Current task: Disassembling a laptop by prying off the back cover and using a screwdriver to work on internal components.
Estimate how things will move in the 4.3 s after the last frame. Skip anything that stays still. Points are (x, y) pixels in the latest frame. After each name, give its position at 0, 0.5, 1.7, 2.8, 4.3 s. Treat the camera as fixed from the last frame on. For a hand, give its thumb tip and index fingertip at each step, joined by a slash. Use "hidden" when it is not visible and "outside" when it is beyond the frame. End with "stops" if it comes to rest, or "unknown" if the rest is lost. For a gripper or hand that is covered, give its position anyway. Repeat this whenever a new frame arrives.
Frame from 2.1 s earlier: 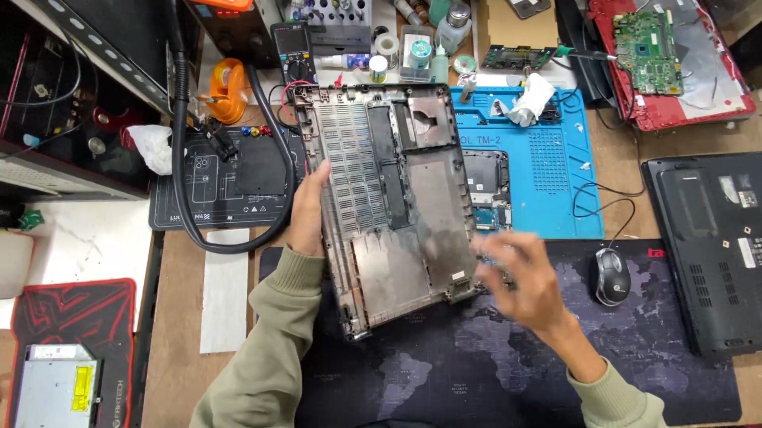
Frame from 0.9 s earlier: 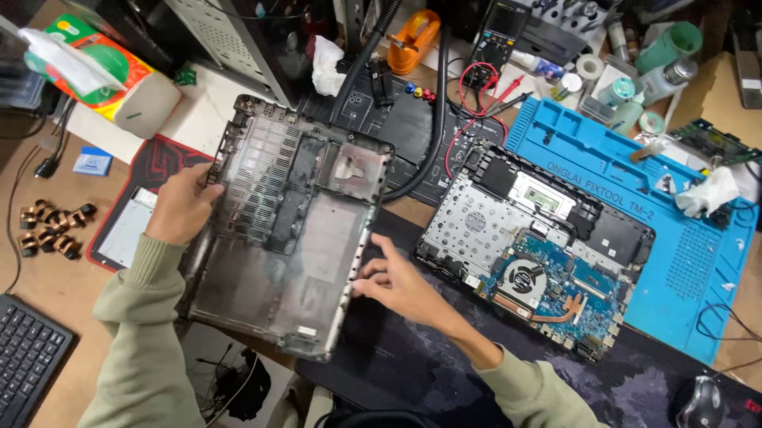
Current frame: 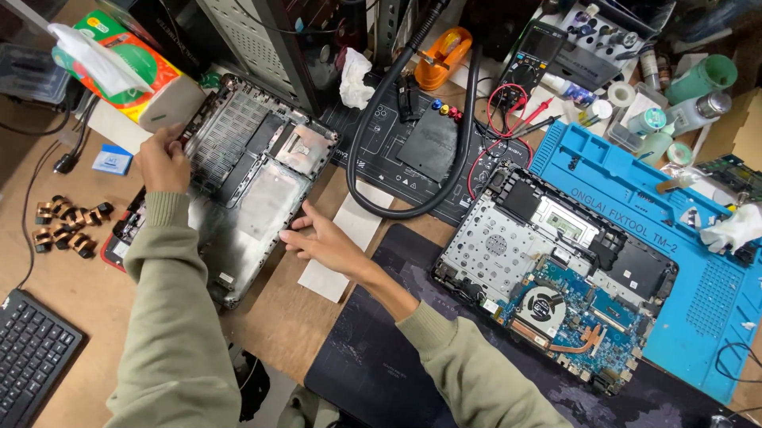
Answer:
opened laptop with exposed motherboard: (556, 278) (556, 278) (490, 258) (491, 263) (493, 269)
left hand: (169, 148)/(183, 126) (254, 143)/(270, 126) (512, 162)/(528, 158) (525, 162)/(537, 163) (516, 161)/(522, 162)
right hand: (283, 232)/(306, 200) (379, 232)/(369, 206) (675, 308)/(688, 296) (667, 301)/(679, 290) (635, 108)/(622, 93)

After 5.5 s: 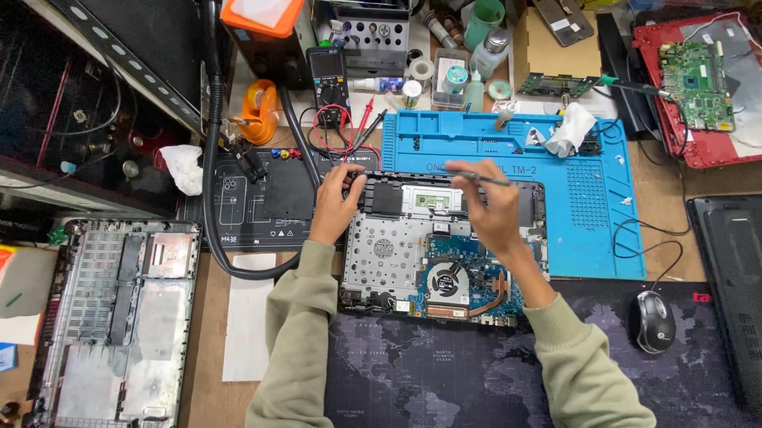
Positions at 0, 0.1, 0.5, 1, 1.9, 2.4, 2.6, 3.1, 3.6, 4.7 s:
opened laptop with exposed motherboard: (443, 250) (446, 248) (445, 249) (446, 247) (445, 248) (445, 250) (447, 252) (450, 280) stops
thin metal tweezers: (479, 178) (455, 191) (427, 168) (434, 166) (441, 163) (442, 165) (451, 164) (420, 185) (386, 199) (395, 196)
left hand: (364, 177)/(364, 170) (365, 195)/(363, 174) (360, 209)/(361, 180) (357, 206)/(360, 182) (368, 178)/(354, 159) (370, 178)/(355, 170) (368, 184)/(354, 175) (352, 235)/(341, 227) (337, 227)/(343, 224) (349, 223)/(352, 219)
right hand: (456, 176)/(446, 165) (441, 190)/(430, 181) (417, 177)/(412, 162) (424, 175)/(420, 163) (429, 171)/(430, 161) (431, 173)/(432, 162) (438, 172)/(440, 161) (410, 197)/(411, 181) (377, 210)/(377, 196) (383, 208)/(382, 197)

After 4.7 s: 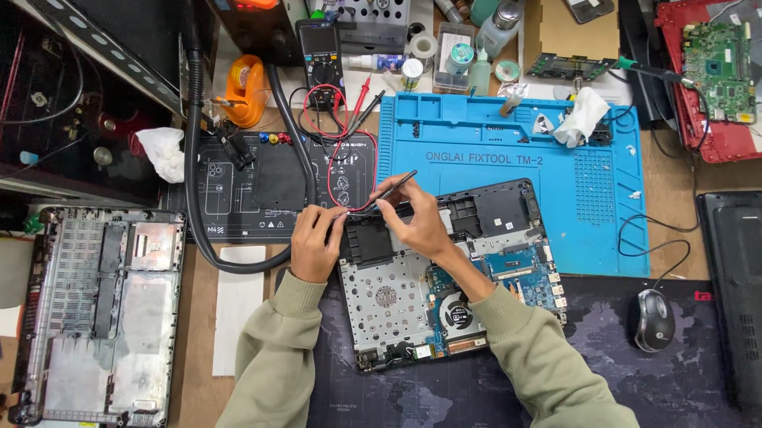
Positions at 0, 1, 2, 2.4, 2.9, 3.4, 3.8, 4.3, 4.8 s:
thin metal tweezers: (392, 189) (427, 189) (429, 191) (427, 194) (426, 198) (432, 195) (424, 198) (426, 202) (431, 193)
right hand: (379, 202)/(378, 190) (414, 199)/(416, 186) (414, 201)/(417, 191) (412, 204)/(417, 194) (414, 205)/(415, 197) (415, 203)/(420, 193) (412, 206)/(414, 198) (411, 209)/(412, 204) (419, 200)/(420, 196)

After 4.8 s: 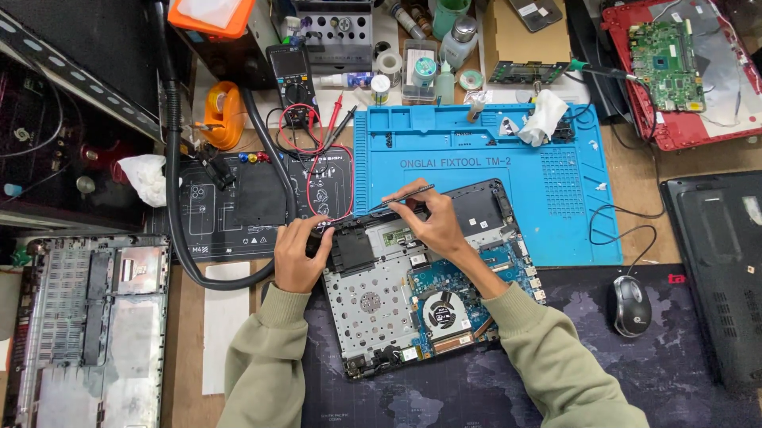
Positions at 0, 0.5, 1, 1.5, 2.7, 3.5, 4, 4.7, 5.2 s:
thin metal tweezers: (402, 197) (407, 192) (412, 189) (432, 178) (448, 184) (452, 185) (473, 178) (492, 173) (501, 181)
left hand: (333, 228)/(330, 218) (335, 230)/(328, 216) (336, 232)/(328, 216) (338, 232)/(326, 215) (403, 193)/(403, 193) (406, 196)/(405, 196) (405, 196)/(408, 194) (404, 195)/(407, 194) (393, 190)/(400, 188)
right hand: (391, 204)/(392, 200) (395, 200)/(397, 195) (400, 195)/(404, 188) (416, 184)/(422, 180) (441, 189)/(440, 178) (442, 189)/(442, 184) (458, 182)/(461, 178) (479, 172)/(486, 171) (487, 190)/(492, 178)

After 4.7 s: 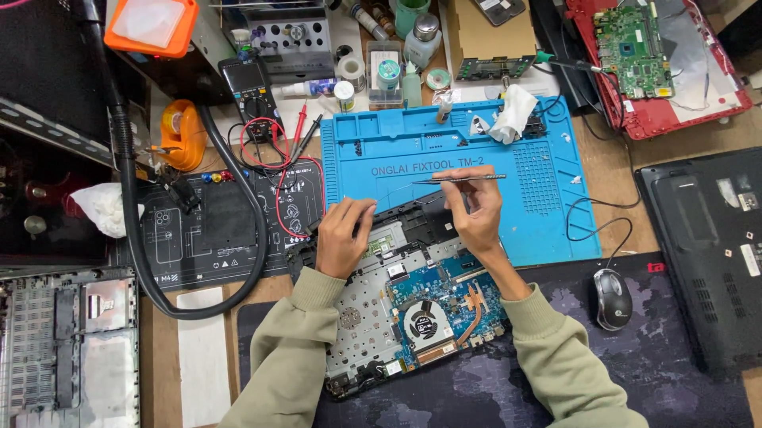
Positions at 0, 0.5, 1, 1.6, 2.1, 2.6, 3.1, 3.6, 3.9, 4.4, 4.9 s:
thin metal tweezers: (460, 180) (470, 186) (468, 191) (496, 175) (508, 170) (519, 168) (525, 169) (526, 179) stops
left hand: (374, 207)/(377, 206) (361, 203)/(369, 201) (365, 203)/(371, 202) (374, 206)/(371, 196) (377, 207)/(373, 198) (379, 208)/(374, 199) (377, 208)/(367, 188) (405, 211)/(397, 174) (453, 209)/(449, 189) (457, 207)/(453, 196) (450, 190)/(450, 191)
right hand: (447, 179)/(453, 179) (457, 196)/(461, 184) (455, 198)/(455, 190) (482, 182)/(488, 177) (499, 173)/(510, 168) (511, 170)/(521, 165) (512, 170)/(522, 164) (518, 182)/(525, 172) (515, 185)/(521, 176) stops

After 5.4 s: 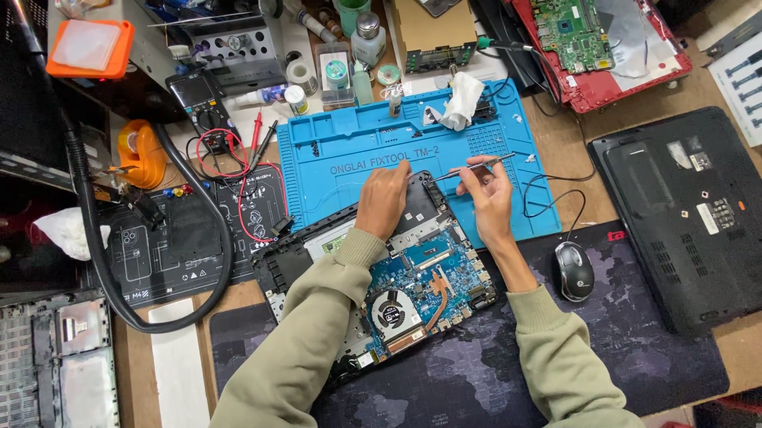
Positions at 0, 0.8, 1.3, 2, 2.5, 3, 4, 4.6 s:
thin metal tweezers: (474, 168) (485, 167) (486, 169) (492, 152) (482, 152) (464, 167) (453, 186) (454, 198)
left hand: (405, 178)/(407, 177) (406, 176)/(408, 172) (423, 200)/(428, 168) (434, 216)/(429, 182) (327, 235)/(306, 209) (275, 270)/(254, 251) (258, 236)/(240, 242) (272, 257)/(250, 248)
right hand: (465, 169)/(470, 162) (479, 166)/(483, 159) (480, 167)/(482, 158) (487, 163)/(474, 153) (479, 165)/(464, 157) (467, 173)/(460, 201) (457, 195)/(455, 223) (461, 209)/(457, 235)

